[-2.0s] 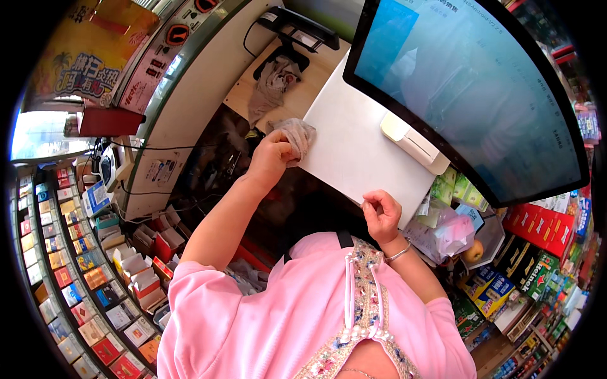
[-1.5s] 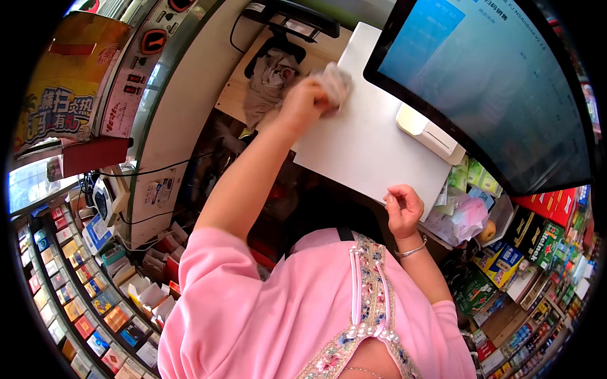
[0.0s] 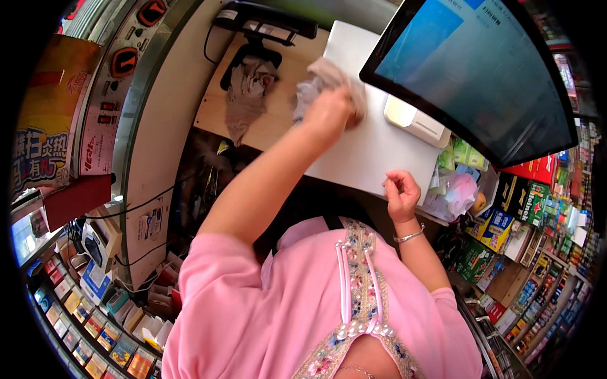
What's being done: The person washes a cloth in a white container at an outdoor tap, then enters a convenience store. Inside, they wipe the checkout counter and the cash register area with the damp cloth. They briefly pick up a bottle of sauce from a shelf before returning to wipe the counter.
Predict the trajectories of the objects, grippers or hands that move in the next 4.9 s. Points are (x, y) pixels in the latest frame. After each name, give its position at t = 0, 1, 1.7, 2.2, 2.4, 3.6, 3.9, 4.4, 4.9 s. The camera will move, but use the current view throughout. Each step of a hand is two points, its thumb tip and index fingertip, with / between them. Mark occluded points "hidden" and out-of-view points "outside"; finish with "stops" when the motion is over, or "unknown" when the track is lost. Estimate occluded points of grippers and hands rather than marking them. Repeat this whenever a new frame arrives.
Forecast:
pinkish-beige cloth: (334, 87) (341, 112) (355, 105) (362, 85) (373, 56) (363, 129) (389, 138) (391, 155) (346, 107)
left hand: (349, 116)/(348, 115) (337, 149)/(335, 139) (366, 140)/(360, 133) (379, 100)/(381, 93) (389, 71)/(391, 67) (372, 171)/(369, 168) (408, 164)/(406, 163) (387, 184)/(386, 180) (360, 131)/(355, 133)
right hand: (388, 179)/(389, 177) (388, 182)/(388, 180) (389, 183)/(389, 180) (400, 185)/(400, 181) (399, 186)/(400, 183) (399, 195)/(397, 191) (420, 228)/(419, 225) stops

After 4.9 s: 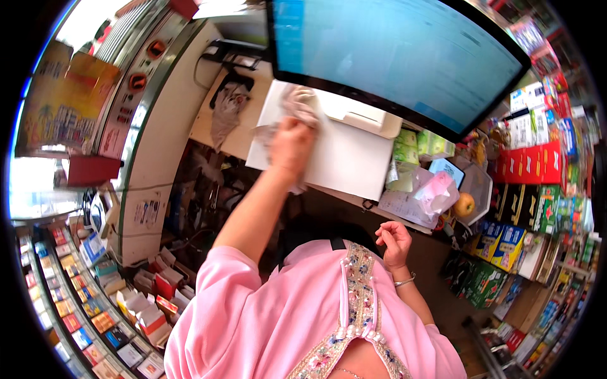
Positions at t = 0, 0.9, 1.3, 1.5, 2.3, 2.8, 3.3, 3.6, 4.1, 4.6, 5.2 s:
pinkish-beige cloth: (297, 112) (270, 127) (260, 146) (291, 160) (342, 171) (278, 131) (297, 88) (307, 52) (297, 98) (305, 53) (320, 64)
left hand: (311, 131)/(308, 134) (269, 144)/(266, 139) (272, 167)/(267, 159) (304, 189)/(309, 180) (329, 188)/(335, 180) (273, 137)/(269, 127) (299, 102)/(292, 85) (308, 60)/(301, 53) (291, 85)/(293, 83) (319, 61)/(316, 49) (334, 75)/(342, 60)
right hand: (384, 229)/(384, 225) (341, 192)/(340, 188) (357, 189)/(357, 186) (380, 187)/(379, 181) (399, 216)/(399, 210) (365, 196)/(364, 192) (335, 162)/(335, 160) (337, 170)/(336, 169) (332, 170)/(332, 170) stops

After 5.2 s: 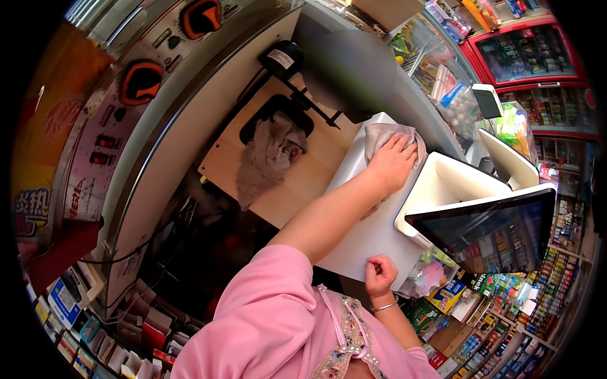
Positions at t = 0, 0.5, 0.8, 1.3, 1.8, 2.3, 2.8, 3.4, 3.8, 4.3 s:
pinkish-beige cloth: (391, 140) (309, 191) (303, 209) (305, 219) (301, 221) (357, 143) (345, 190) (367, 161) (361, 207) (369, 274)
left hand: (403, 166)/(415, 151) (316, 232)/(315, 219) (289, 239)/(299, 233) (309, 251)/(314, 248) (306, 263)/(306, 260) (369, 167)/(371, 159) (338, 217)/(352, 212) (361, 198)/(368, 187) (346, 239)/(358, 234) (363, 280)/(378, 258)
right hand: (371, 261)/(370, 261) (370, 259)/(371, 259) (375, 259)/(375, 258) (376, 258)/(376, 259) (374, 257)/(374, 258) (372, 257)/(372, 258) (371, 257)/(370, 258) (369, 259)/(368, 259) (362, 278)/(362, 279) (365, 291)/(365, 290)

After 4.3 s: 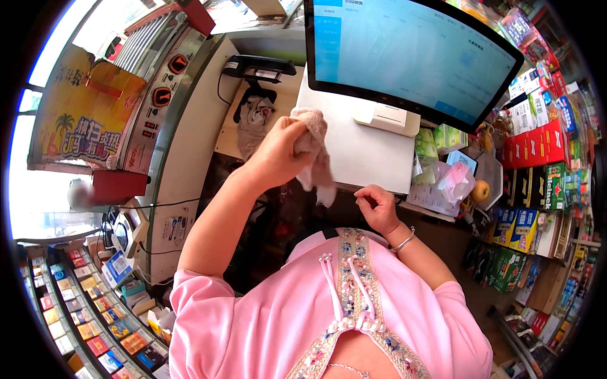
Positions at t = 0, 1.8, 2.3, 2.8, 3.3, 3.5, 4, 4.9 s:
pinkish-beige cloth: (313, 147) (364, 168) (365, 172) (360, 170) stops
grey-brown cloth: (253, 121) (303, 106) (316, 76) (309, 86) (312, 71) (315, 81) (344, 64) (341, 107)
left hand: (309, 154)/(310, 129) (303, 110)/(311, 109) (312, 79)/(320, 80) (310, 94)/(310, 81) (315, 81)/(318, 74) (315, 94)/(314, 78) (351, 80)/(355, 70) (339, 134)/(350, 124)
right hand: (361, 197)/(360, 196) (374, 164)/(375, 158) (372, 172)/(376, 165) (367, 171)/(372, 164) (366, 172)/(372, 165) (365, 173)/(372, 166) (365, 172)/(372, 165) (367, 169)/(371, 161)

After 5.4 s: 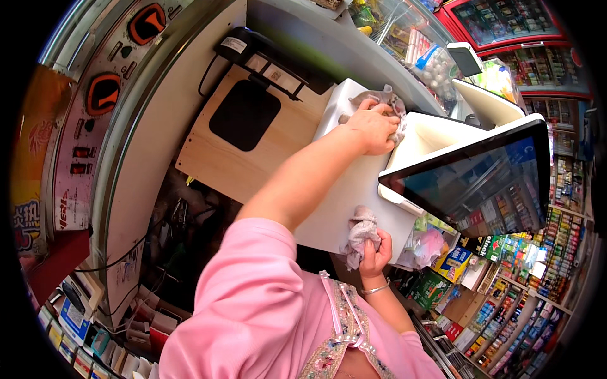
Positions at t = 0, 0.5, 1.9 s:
pinkish-beige cloth: (361, 235) (359, 248) (372, 242)
grey-brown cloth: (382, 107) (349, 200) (336, 124)
left hand: (388, 142)/(389, 131) (344, 232)/(346, 224) (341, 149)/(337, 120)
right hand: (368, 241)/(373, 230) (378, 244)/(376, 238) (385, 246)/(386, 237)

